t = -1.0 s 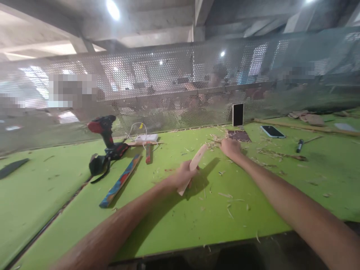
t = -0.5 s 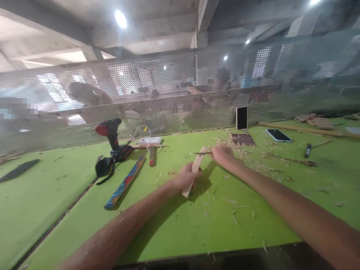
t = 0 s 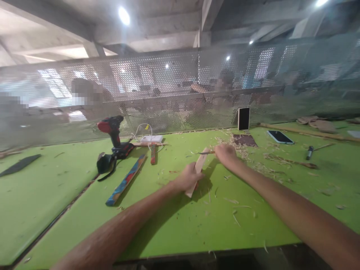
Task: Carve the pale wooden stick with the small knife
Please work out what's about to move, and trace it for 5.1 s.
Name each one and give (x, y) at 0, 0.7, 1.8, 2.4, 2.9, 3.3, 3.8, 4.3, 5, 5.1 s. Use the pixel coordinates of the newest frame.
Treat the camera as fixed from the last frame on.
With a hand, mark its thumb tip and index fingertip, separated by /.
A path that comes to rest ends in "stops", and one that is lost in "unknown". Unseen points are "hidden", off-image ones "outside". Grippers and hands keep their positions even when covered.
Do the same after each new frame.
small carving knife: (211, 152) (209, 151) (212, 150) (214, 151) (232, 139) (212, 151) stops
left hand: (205, 176)/(202, 170) (206, 163)/(202, 166) (206, 166)/(205, 166) (206, 164)/(205, 165) (209, 171)/(208, 170) (204, 167)/(203, 167) (206, 170)/(202, 172) (206, 169)/(203, 171) (203, 168)/(202, 169) (203, 168)/(201, 169)
right hand: (215, 151)/(216, 155) (212, 151)/(212, 156) (215, 151)/(216, 154) (217, 151)/(218, 154) (233, 144)/(236, 148) (214, 151)/(216, 156) (217, 150)/(217, 156) (214, 152)/(215, 157) (217, 151)/(216, 156) (218, 151)/(217, 155)

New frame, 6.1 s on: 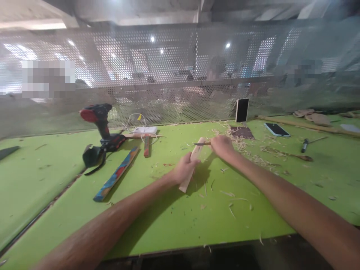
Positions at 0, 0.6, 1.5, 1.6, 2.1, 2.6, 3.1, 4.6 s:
pale wooden stick: (192, 164) (193, 164) (193, 165) (193, 164) (196, 166) (194, 164) (194, 165) (206, 177)
small carving knife: (207, 143) (214, 138) (209, 143) (210, 142) (228, 134) (206, 146) (208, 144) (231, 131)
left hand: (199, 160)/(198, 160) (202, 162)/(200, 162) (200, 161)/(198, 162) (201, 161)/(198, 163) (203, 165)/(201, 167) (200, 160)/(198, 162) (200, 162)/(200, 163) (210, 171)/(208, 173)
right hand: (215, 144)/(214, 149) (221, 141)/(223, 145) (213, 144)/(215, 147) (214, 144)/(215, 147) (227, 138)/(229, 141) (207, 146)/(208, 150) (212, 144)/(213, 148) (229, 135)/(231, 139)

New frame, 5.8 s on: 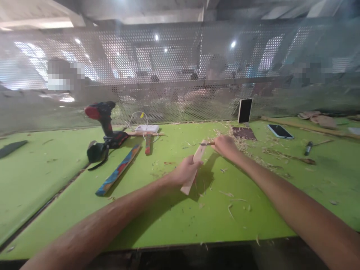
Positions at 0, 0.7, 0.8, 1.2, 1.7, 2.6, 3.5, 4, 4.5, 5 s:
pale wooden stick: (195, 167) (197, 167) (195, 167) (195, 165) (204, 174) (189, 160) (180, 163) (178, 162) (194, 145) (196, 143)
small carving knife: (211, 143) (220, 135) (217, 140) (210, 143) (231, 135) (218, 142) (216, 142) (215, 143) (221, 129) (227, 129)
left hand: (201, 162)/(200, 165) (202, 164)/(200, 166) (201, 163)/(200, 164) (201, 162)/(199, 163) (208, 170)/(205, 172) (199, 159)/(198, 158) (188, 143)/(192, 149) (178, 138)/(180, 146) (180, 139)/(181, 140) (185, 142)/(187, 141)
right hand: (211, 146)/(213, 149) (218, 140)/(221, 145) (214, 144)/(217, 148) (213, 145)/(214, 149) (229, 141)/(231, 143) (211, 141)/(220, 149) (213, 145)/(219, 151) (215, 145)/(217, 151) (217, 131)/(221, 137) (217, 122)/(219, 128)

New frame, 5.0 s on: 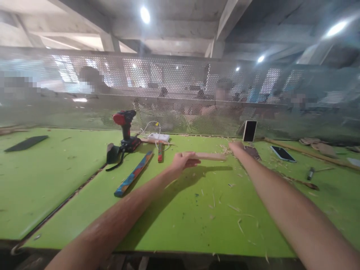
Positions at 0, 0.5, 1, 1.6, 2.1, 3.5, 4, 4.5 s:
pale wooden stick: (205, 157) (211, 153) (201, 168) (196, 152) (204, 177) (198, 170) (202, 171) (198, 176)
small carving knife: (232, 146) (235, 135) (220, 129) (221, 153) (228, 148) (213, 149) (212, 160) (206, 166)
left hand: (194, 154)/(196, 154) (198, 157)/(200, 159) (207, 161)/(208, 162) (197, 147)/(193, 152) (211, 166)/(215, 177) (209, 171)/(208, 173) (209, 170)/(208, 172) (210, 174)/(206, 175)
right hand: (223, 139)/(225, 145) (223, 134)/(225, 143) (210, 127)/(210, 135) (209, 154)/(210, 162) (214, 150)/(216, 156) (221, 152)/(218, 157) (213, 162)/(213, 167) (213, 163)/(209, 167)

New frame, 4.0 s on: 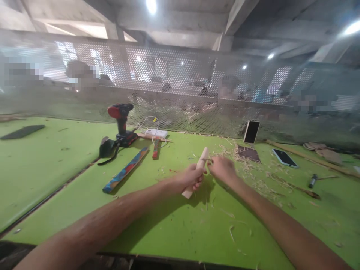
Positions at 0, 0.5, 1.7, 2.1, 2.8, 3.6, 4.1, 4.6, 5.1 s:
small carving knife: (209, 160) (203, 166) (202, 167) (204, 167) (205, 164) (207, 165) (209, 166) (209, 165) (216, 158)
right hand: (211, 162)/(210, 167) (211, 164)/(206, 167) (206, 164)/(203, 169) (206, 163)/(206, 167) (212, 161)/(211, 165) (210, 166)/(209, 172) (214, 163)/(212, 168) (214, 163)/(212, 167) (219, 160)/(217, 165)

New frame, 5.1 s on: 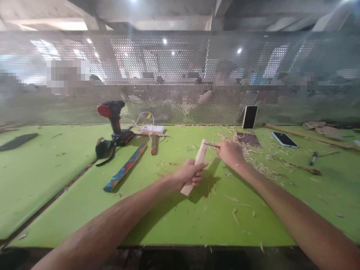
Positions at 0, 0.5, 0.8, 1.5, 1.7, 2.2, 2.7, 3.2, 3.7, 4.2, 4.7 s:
pale wooden stick: (196, 167) (195, 170) (197, 170) (197, 169) (197, 169) (196, 170) (196, 170) (207, 179) (193, 164) (193, 167) (196, 168)
small carving knife: (215, 146) (206, 154) (209, 153) (210, 153) (208, 151) (206, 154) (203, 155) (211, 144) (200, 150) (204, 143) (206, 150)
right hand: (218, 148)/(216, 153) (210, 153)/(209, 157) (214, 152)/(213, 156) (210, 154)/(210, 159) (207, 153)/(206, 158) (206, 156)/(204, 160) (207, 152)/(205, 157) (214, 144)/(211, 150) (205, 149)/(205, 153) (210, 143)/(208, 148) (211, 148)/(210, 153)

